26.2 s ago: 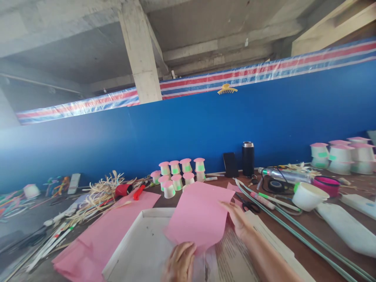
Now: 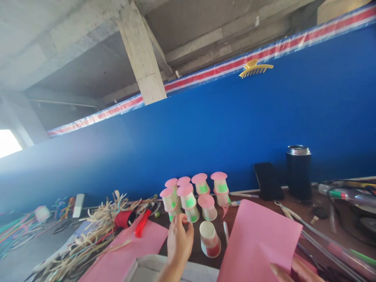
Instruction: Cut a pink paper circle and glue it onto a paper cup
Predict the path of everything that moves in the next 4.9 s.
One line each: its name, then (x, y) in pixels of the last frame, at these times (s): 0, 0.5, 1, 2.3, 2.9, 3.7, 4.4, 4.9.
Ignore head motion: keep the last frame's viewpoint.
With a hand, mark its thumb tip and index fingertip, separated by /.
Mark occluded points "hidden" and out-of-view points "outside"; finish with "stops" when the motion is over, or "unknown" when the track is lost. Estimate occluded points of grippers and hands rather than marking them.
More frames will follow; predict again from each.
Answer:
left hand: (187, 223)/(187, 219) (195, 233)/(197, 228) (196, 236)/(201, 235) (194, 241)/(202, 223) (195, 243)/(203, 228) (194, 241)/(202, 230) (194, 241)/(203, 231) (195, 241)/(203, 233)

